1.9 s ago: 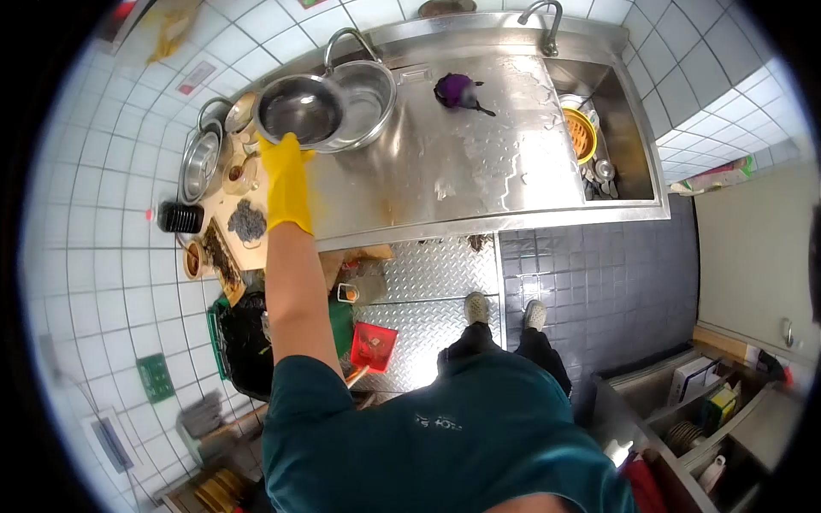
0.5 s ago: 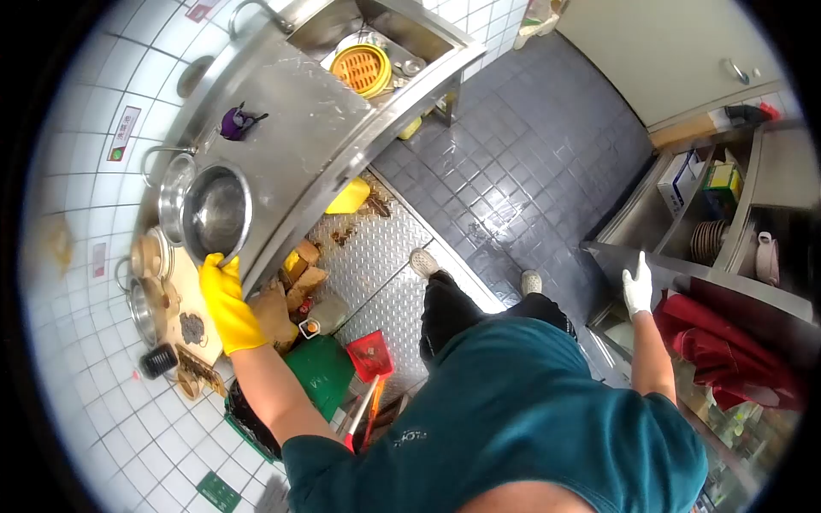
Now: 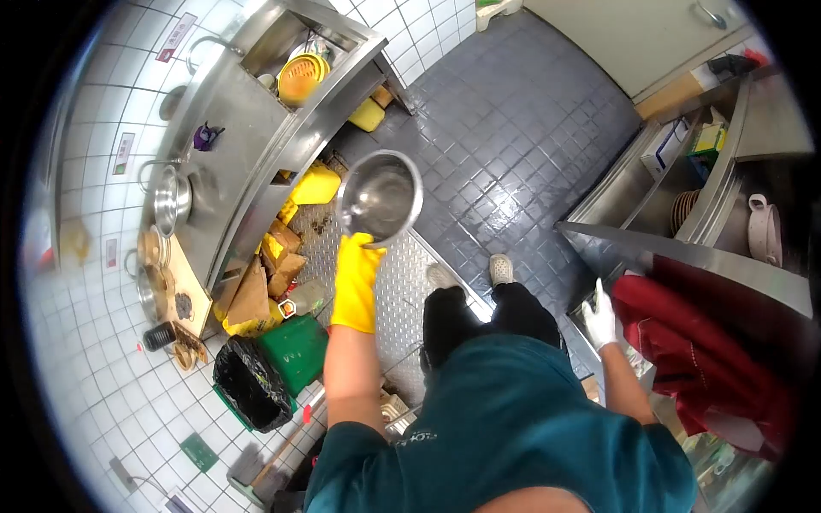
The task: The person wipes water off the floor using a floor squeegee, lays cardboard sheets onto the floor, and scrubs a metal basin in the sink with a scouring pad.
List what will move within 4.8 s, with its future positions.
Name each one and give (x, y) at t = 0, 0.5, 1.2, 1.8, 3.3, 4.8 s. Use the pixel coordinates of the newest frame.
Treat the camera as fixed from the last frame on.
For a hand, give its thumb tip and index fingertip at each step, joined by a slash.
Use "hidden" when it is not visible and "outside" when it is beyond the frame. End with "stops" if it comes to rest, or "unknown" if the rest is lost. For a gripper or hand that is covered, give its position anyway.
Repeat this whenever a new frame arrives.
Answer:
small steel bowl: (380, 198) (452, 163) (321, 314) (356, 260) (147, 262) (166, 216)
left hand: (367, 237)/(362, 223) (438, 184)/(436, 184) (326, 333)/(320, 327) (358, 286)/(349, 280) (152, 272)/(140, 278) (176, 242)/(177, 247)
right hand: (585, 307)/(601, 280) (598, 339)/(613, 318) (593, 343)/(603, 318) (576, 341)/(585, 313) (513, 231)/(522, 209) (538, 286)/(557, 271)

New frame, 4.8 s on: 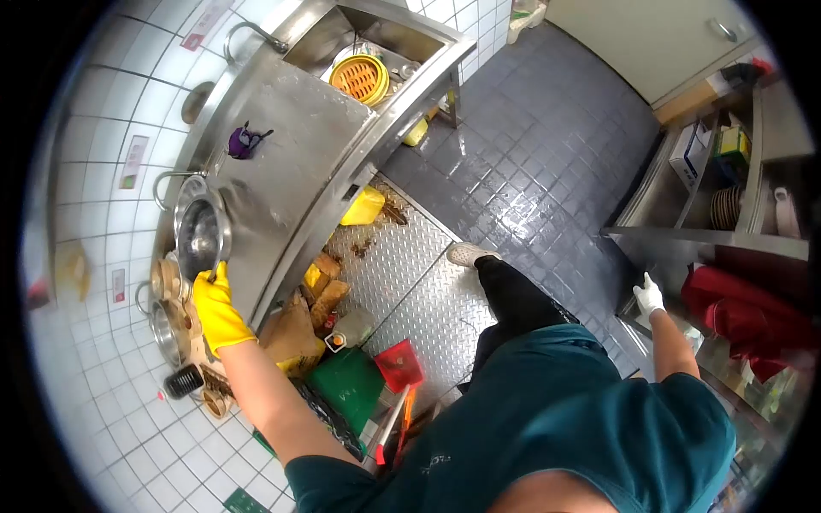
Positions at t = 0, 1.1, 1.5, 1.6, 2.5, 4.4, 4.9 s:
small steel bowl: (203, 236) (579, 168) (509, 80) (507, 81) (451, 256) (412, 393) (364, 401)
left hand: (219, 270)/(220, 277) (575, 191)/(571, 189) (517, 100)/(516, 98) (516, 101)/(515, 100) (451, 276)/(446, 273) (409, 405)/(409, 398) (380, 419)/(377, 411)
right hand: (635, 287)/(647, 272) (663, 292)/(669, 276) (679, 288)/(678, 283) (679, 287)/(677, 284) (658, 309)/(661, 298) (634, 318)/(638, 300) (588, 261)/(590, 241)

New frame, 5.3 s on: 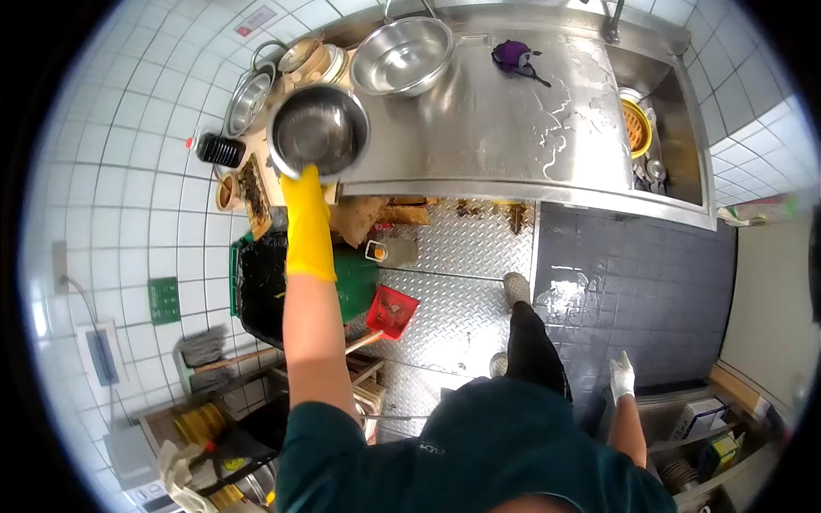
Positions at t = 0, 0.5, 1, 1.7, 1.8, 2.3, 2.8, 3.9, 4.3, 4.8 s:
small steel bowl: (318, 131) (384, 58) (366, 57) (394, 251) (413, 288) (519, 332) (417, 248) (407, 261) (405, 364) (412, 300)
left hand: (314, 166)/(291, 159) (394, 75)/(384, 69) (368, 75)/(360, 78) (379, 314)/(383, 304) (399, 347)/(403, 335) (502, 366)/(504, 361) (429, 304)/(419, 296) (413, 310)/(396, 304) (413, 395)/(402, 391) (399, 352)/(391, 347)
right hand: (612, 362)/(623, 351) (624, 375)/(633, 368) (622, 376)/(631, 370) (590, 454)/(602, 447) (585, 463)/(597, 456) (593, 479)/(604, 472) (592, 480)/(602, 473) (591, 487)/(606, 478) (578, 488)/(590, 482) (589, 473)/(604, 464)

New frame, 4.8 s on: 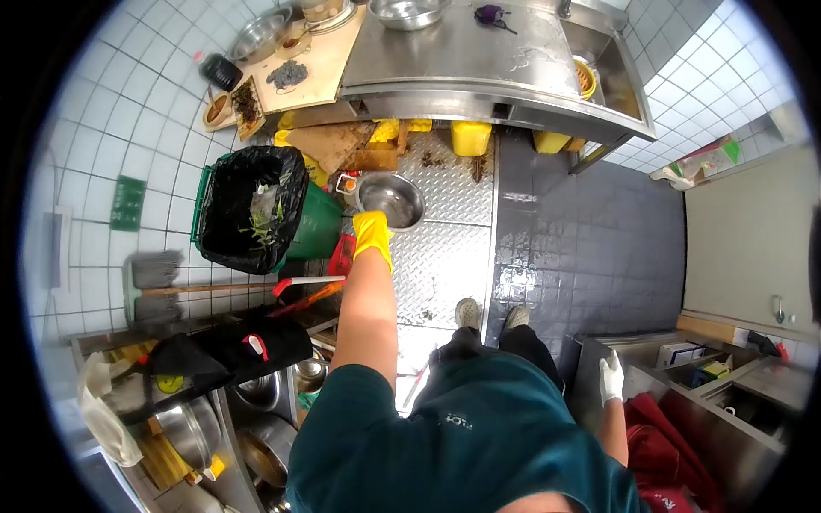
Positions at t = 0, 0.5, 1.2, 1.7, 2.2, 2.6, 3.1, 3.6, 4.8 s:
small steel bowl: (391, 200) (379, 270) (461, 33) stops
floor squeegee with red-tipped handle: (403, 377) (403, 377) (403, 377) (403, 377) (403, 377) (403, 377) (403, 377) (318, 343) (429, 287)
left hand: (383, 231)/(374, 228) (382, 296)/(376, 286) (447, 63)/(444, 70) (396, 375)/(396, 384) (391, 396)/(386, 404) (361, 396)/(357, 399) (338, 386)/(339, 388) (315, 358)/(307, 356) (361, 357)/(363, 354)
right hand: (603, 361)/(614, 351) (582, 367)/(593, 360) (597, 256)/(606, 250) (604, 216)/(605, 217) (559, 182)/(558, 171) (615, 274)/(613, 269) (636, 290)/(638, 285) (655, 302)/(659, 293) (502, 299)/(503, 287)

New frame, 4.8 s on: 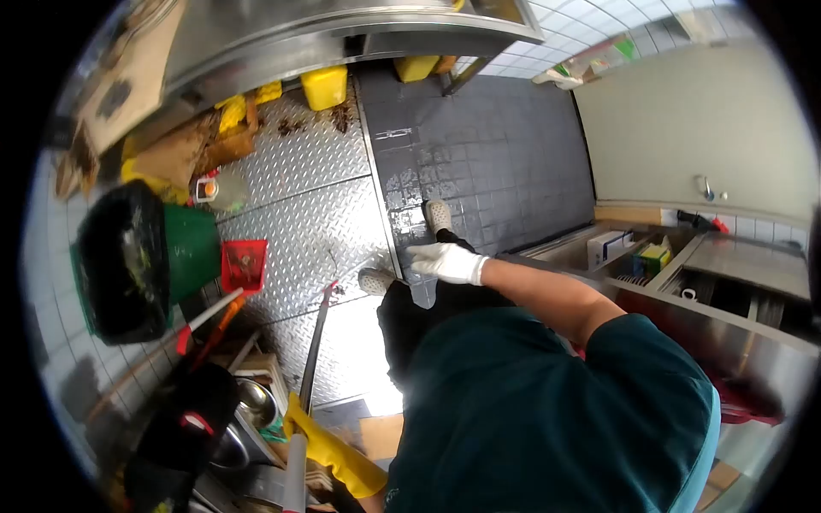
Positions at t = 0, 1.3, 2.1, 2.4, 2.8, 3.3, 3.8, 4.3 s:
floor squeegee with red-tipped handle: (308, 378) (553, 107) (528, 114) (512, 117) (427, 126) (382, 104) (436, 83) (397, 80)
left hand: (288, 405)/(289, 397) (579, 116)/(581, 105) (566, 109)/(566, 102) (535, 102)/(540, 97) (454, 98)/(457, 91) (442, 65)/(432, 61) (455, 56)/(455, 49) (428, 50)/(416, 45)
right hand: (414, 268)/(410, 250) (549, 102)/(548, 105) (518, 112)/(521, 124) (504, 115)/(503, 119) (405, 138)/(406, 142) (339, 124)/(338, 128) (427, 89)/(425, 95) (368, 105)/(370, 102)

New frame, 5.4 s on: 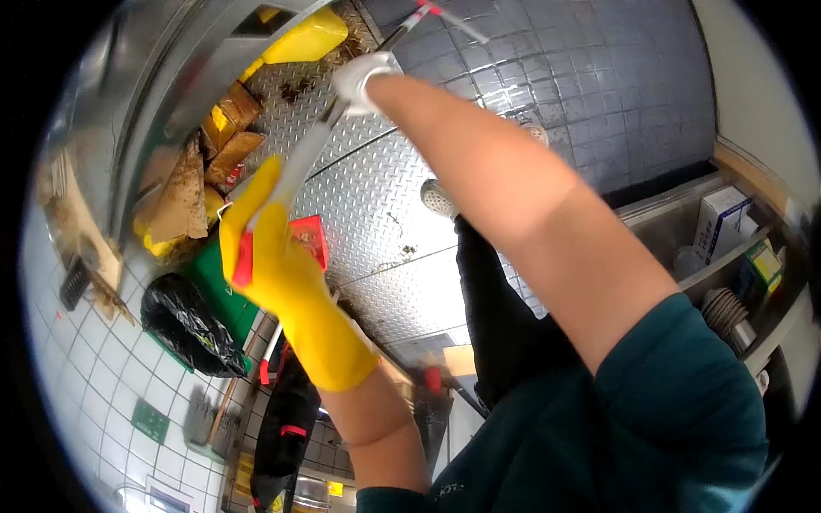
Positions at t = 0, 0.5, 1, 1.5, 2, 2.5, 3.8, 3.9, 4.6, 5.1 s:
floor squeegee with red-tipped handle: (349, 92) (486, 152) (690, 154) (602, 215) (390, 334) (517, 362) (482, 393) (455, 408) (489, 406) (421, 412)
left hand: (278, 206)/(265, 182) (492, 401)/(471, 374) (714, 215)/(719, 191) (609, 307)/(618, 292) (378, 426)/(371, 418) (495, 438)/(500, 434) (467, 440)/(469, 438) (445, 455)/(447, 453) (472, 446)/(475, 445) (421, 468)/(417, 466)
right hand: (345, 106)/(356, 100) (450, 145)/(476, 122) (670, 129)/(667, 135) (580, 173)/(579, 175) (384, 298)/(389, 292) (509, 309)/(503, 304) (482, 357)/(483, 357) (451, 374)/(451, 371) (491, 373)/(493, 375) (417, 371)/(422, 361)

